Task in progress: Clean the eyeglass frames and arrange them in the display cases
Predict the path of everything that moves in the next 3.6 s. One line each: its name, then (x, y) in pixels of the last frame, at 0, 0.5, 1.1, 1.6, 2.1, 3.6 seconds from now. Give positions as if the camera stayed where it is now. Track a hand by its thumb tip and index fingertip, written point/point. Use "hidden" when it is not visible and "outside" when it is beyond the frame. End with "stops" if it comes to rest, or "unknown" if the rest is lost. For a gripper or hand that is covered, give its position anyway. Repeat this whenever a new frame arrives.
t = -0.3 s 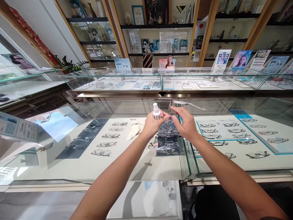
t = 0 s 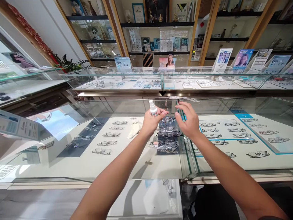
small white spray bottle: (153, 108) (145, 106) (155, 111) (155, 111) (154, 112) (164, 121)
thin-framed eyeglasses: (167, 105) (158, 103) (170, 107) (170, 107) (179, 105) (178, 105)
left hand: (169, 113)/(159, 115) (161, 107)/(152, 110) (172, 115)/(161, 117) (170, 116)/(161, 117) (157, 107)/(158, 113) (173, 119)/(168, 126)
right hand: (177, 113)/(174, 108) (175, 114)/(175, 113) (166, 121)/(165, 112) (166, 121)/(165, 114) (171, 115)/(169, 108) (175, 111)/(170, 116)

